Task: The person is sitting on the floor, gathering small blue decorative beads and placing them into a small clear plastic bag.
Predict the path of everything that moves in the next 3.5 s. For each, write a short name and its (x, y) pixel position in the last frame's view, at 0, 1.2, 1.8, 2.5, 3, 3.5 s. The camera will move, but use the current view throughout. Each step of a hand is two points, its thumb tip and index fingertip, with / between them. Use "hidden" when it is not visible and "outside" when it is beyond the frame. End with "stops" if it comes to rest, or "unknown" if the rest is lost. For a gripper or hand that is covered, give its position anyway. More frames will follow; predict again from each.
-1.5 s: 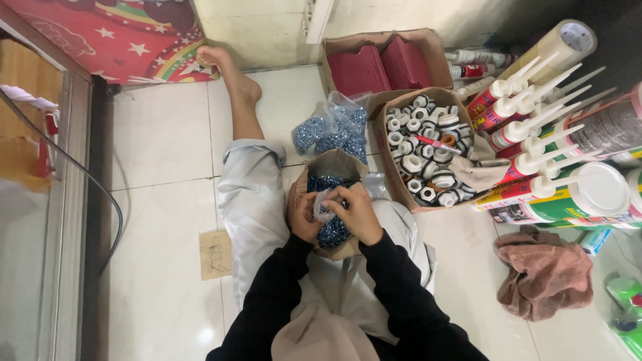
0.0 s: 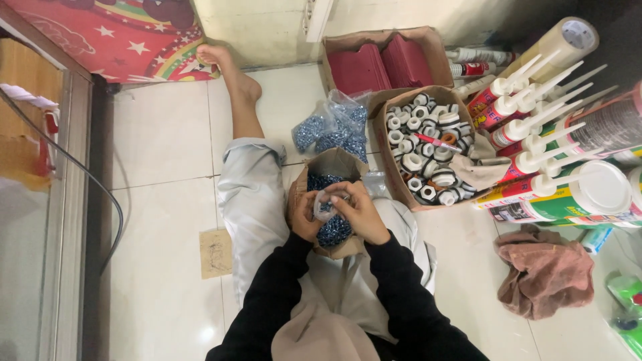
right hand: (330, 196)/(325, 186) (329, 196)/(330, 186) (334, 225)/(330, 204) (314, 233)/(319, 223) (321, 238)/(321, 227) (345, 200)/(340, 193)

